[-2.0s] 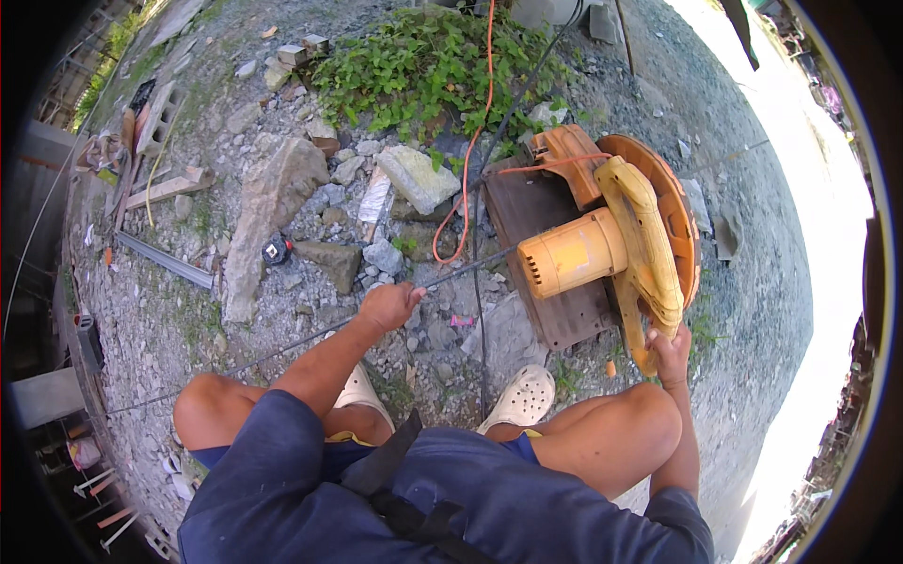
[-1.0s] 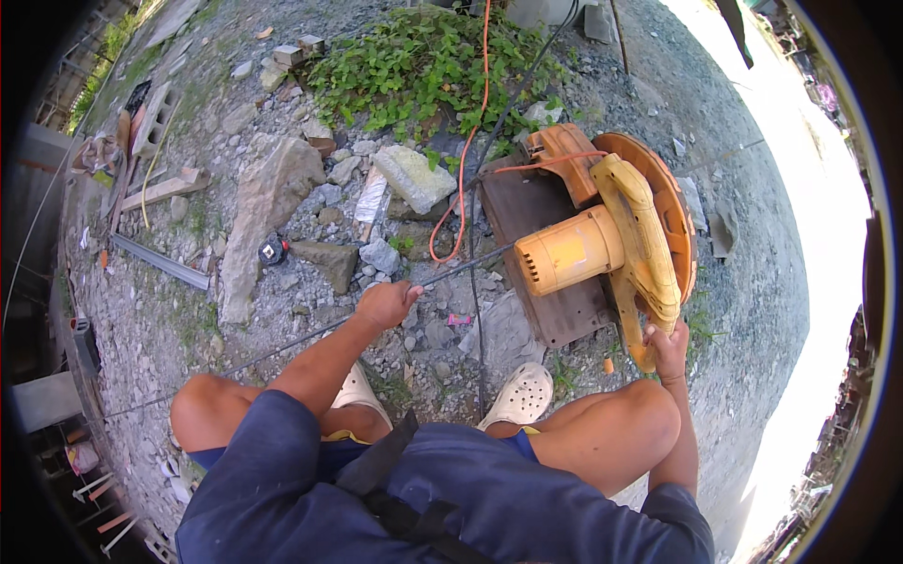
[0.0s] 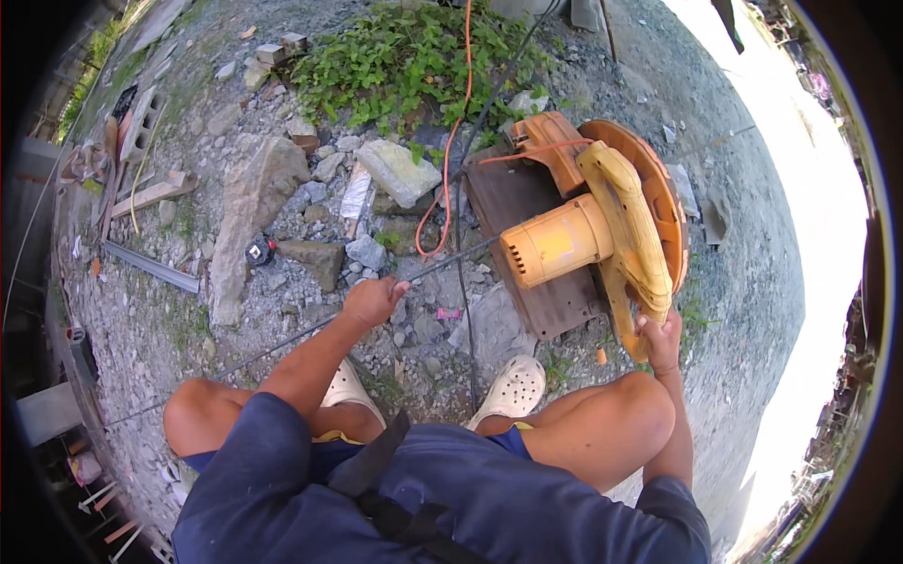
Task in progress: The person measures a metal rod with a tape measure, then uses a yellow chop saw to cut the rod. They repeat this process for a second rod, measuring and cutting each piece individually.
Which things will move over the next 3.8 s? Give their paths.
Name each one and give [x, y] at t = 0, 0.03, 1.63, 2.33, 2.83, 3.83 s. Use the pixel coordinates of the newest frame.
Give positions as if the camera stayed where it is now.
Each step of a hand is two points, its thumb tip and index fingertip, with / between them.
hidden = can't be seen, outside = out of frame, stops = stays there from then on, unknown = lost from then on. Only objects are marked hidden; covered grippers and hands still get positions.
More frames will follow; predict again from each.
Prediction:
yellow chop saw: [595, 228] [595, 229] [623, 185] [666, 214] [661, 250] [611, 181]
long metal rebar rod: [446, 262] [446, 263] [446, 256] [453, 237] [400, 247] [470, 248]
left hand: [406, 287]/[390, 292] [405, 287]/[389, 292] [402, 280]/[386, 286] [386, 275]/[371, 283] [365, 274]/[349, 283] [411, 278]/[404, 280]
right hand: [643, 319]/[642, 310] [643, 320]/[642, 310] [692, 209]/[690, 192] [665, 152]/[660, 142] [698, 180]/[685, 158] [721, 136]/[721, 124]

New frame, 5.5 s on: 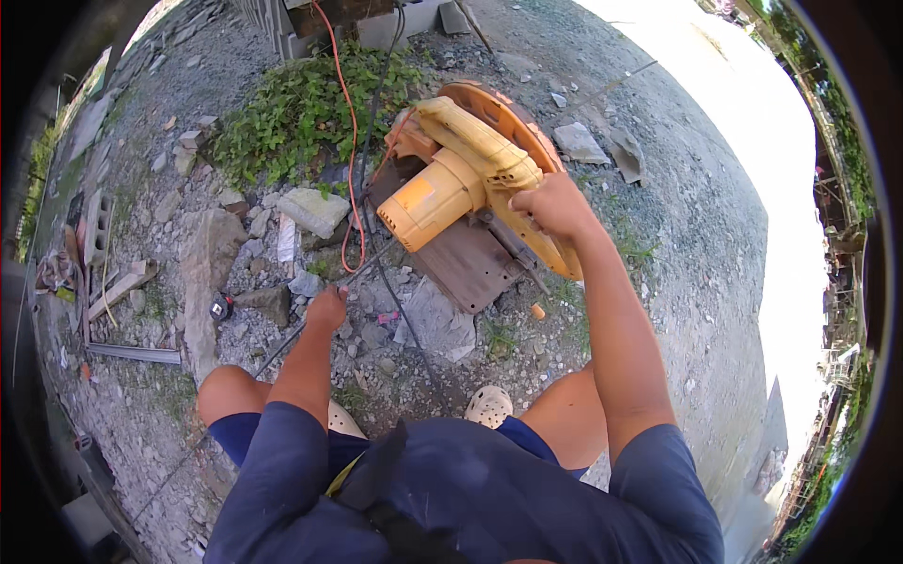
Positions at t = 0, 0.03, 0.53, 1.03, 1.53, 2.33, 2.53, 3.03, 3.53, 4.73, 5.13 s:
long metal rebar rod: [368, 265] [366, 263] [354, 263] [351, 261] [351, 262] [354, 261] [349, 262] [350, 259] [350, 259] [343, 270] [349, 267]
orange power cord: [353, 204] [353, 204] [353, 204] [353, 204] [353, 204] [353, 204] [353, 204] [368, 228] [285, 153] [260, 154] [260, 154]
left hand: [342, 288]/[331, 295] [343, 288]/[331, 295] [351, 288]/[342, 296] [349, 289]/[341, 295] [346, 288]/[339, 297] [347, 287]/[338, 298] [348, 288]/[340, 297] [369, 256]/[365, 260] [283, 161]/[284, 170] [331, 282]/[325, 292] [335, 298]/[327, 308]
right hand: [516, 201]/[529, 210] [517, 204]/[528, 211] [532, 203]/[535, 208] [537, 225]/[540, 227] [534, 235]/[534, 234] [534, 236]/[536, 233] [537, 236]/[536, 232] [539, 235]/[543, 236] [534, 232]/[535, 232] stops

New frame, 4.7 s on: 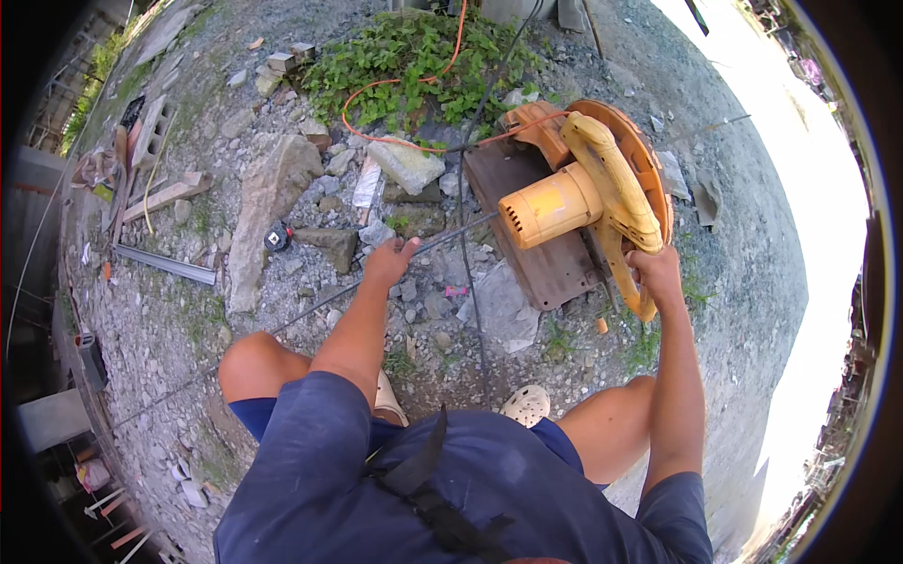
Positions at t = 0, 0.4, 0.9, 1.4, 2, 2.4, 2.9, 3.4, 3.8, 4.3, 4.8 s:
left hand: [410, 241]/[399, 249] [410, 258]/[396, 265] stops

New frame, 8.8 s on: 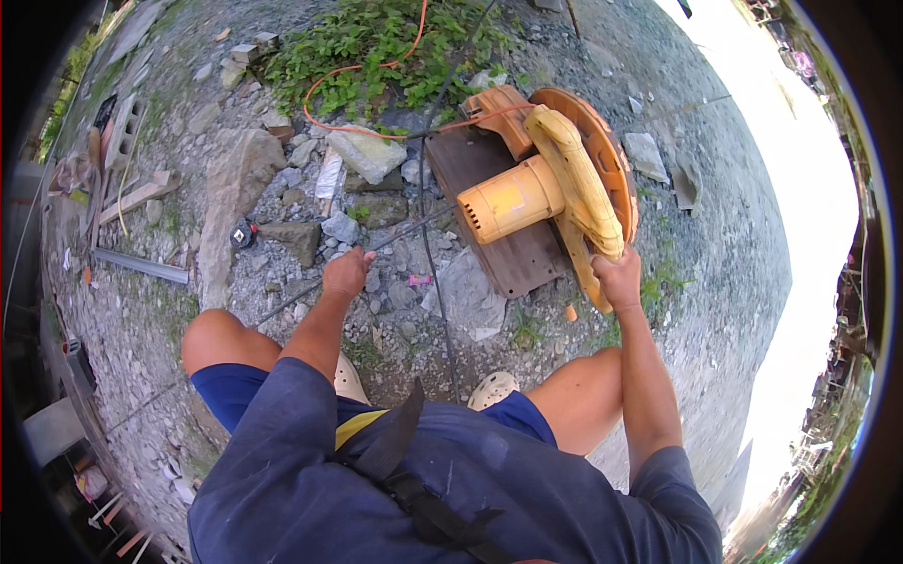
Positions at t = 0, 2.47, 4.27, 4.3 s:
yellow chop saw: [550, 188] [556, 182] [546, 165] [546, 165]
long metal rebar rod: [409, 231] [416, 224] [416, 183] [415, 183]
left hand: [372, 254]/[357, 261] [376, 250]/[362, 255] [356, 262]/[336, 238] [355, 263]/[336, 239]
right hand: [598, 259]/[597, 249] [606, 243]/[606, 240] [500, 390]/[498, 385] [499, 391]/[497, 386]

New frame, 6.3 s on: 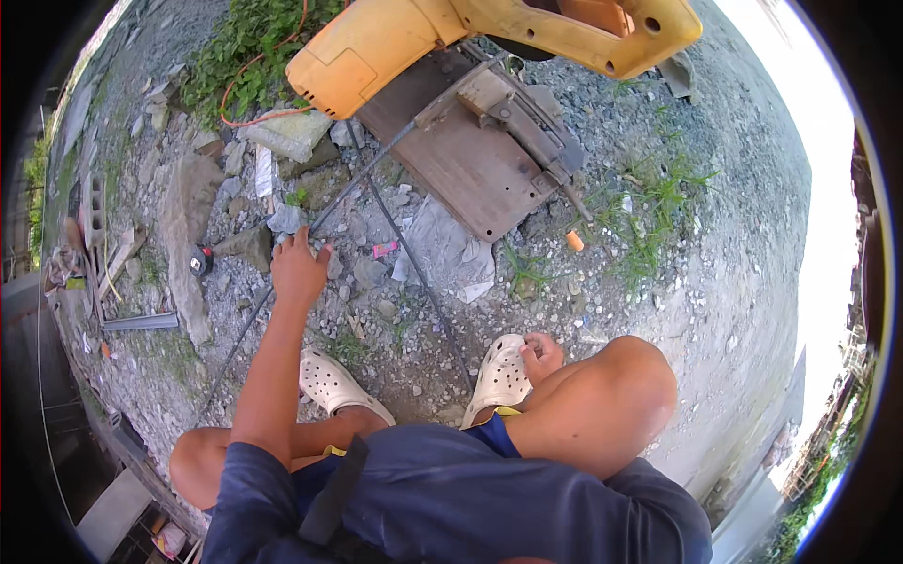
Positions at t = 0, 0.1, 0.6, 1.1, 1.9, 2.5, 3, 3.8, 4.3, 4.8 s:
long metal rebar rod: [374, 161] [375, 159] [372, 149] [374, 139] [411, 148] [465, 187] [556, 227] [575, 245] [558, 264] [557, 277]
left hand: [326, 246]/[303, 224] [323, 250]/[301, 229] [315, 225]/[303, 227] [308, 213]/[292, 234] [313, 249]/[295, 272] [343, 303]/[326, 336] [360, 352]/[337, 383] [487, 315]/[461, 335] [478, 319]/[461, 328] [473, 324]/[454, 330]
right hand: [522, 347]/[525, 339] [520, 348]/[523, 339] [504, 345]/[510, 337] [508, 348]/[513, 340] [510, 345]/[515, 339] [691, 169]/[669, 167] [725, 82]/[716, 83] [733, 116]/[720, 118] [739, 139]/[729, 147] [778, 191]/[768, 201]

